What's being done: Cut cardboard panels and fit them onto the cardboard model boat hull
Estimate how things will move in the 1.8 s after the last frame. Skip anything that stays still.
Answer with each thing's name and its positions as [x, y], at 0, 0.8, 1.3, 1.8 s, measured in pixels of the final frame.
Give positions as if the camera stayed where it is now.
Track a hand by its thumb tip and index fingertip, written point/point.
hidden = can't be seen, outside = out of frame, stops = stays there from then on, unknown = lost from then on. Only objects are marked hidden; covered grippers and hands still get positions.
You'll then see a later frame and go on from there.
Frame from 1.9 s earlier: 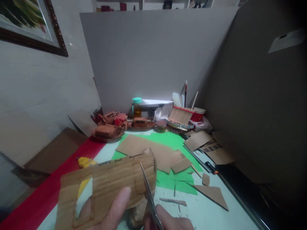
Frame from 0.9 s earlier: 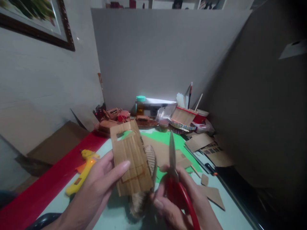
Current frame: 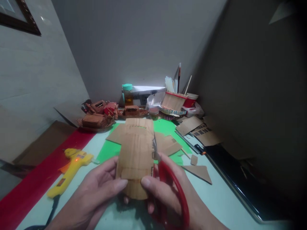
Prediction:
cardboard panel with window cutout: [137, 155] [121, 152] [123, 160] [141, 217]
red-handled scissors: [159, 163] [156, 162] [164, 152] [173, 157]
left hand: [134, 174]/[135, 156] [133, 174]/[131, 159] [114, 164]/[117, 142] [127, 160]/[132, 166]
right hand: [134, 184]/[143, 164] [137, 181]/[143, 164] [148, 175]/[152, 158] [165, 186]/[162, 166]

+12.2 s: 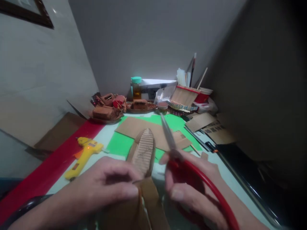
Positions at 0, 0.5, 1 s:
cardboard panel with window cutout: [132, 211] [143, 161] [138, 146]
red-handled scissors: [177, 160] [191, 145] [185, 155]
right hand: [161, 191]/[164, 175] [172, 146]/[173, 146] [164, 158]/[167, 151]

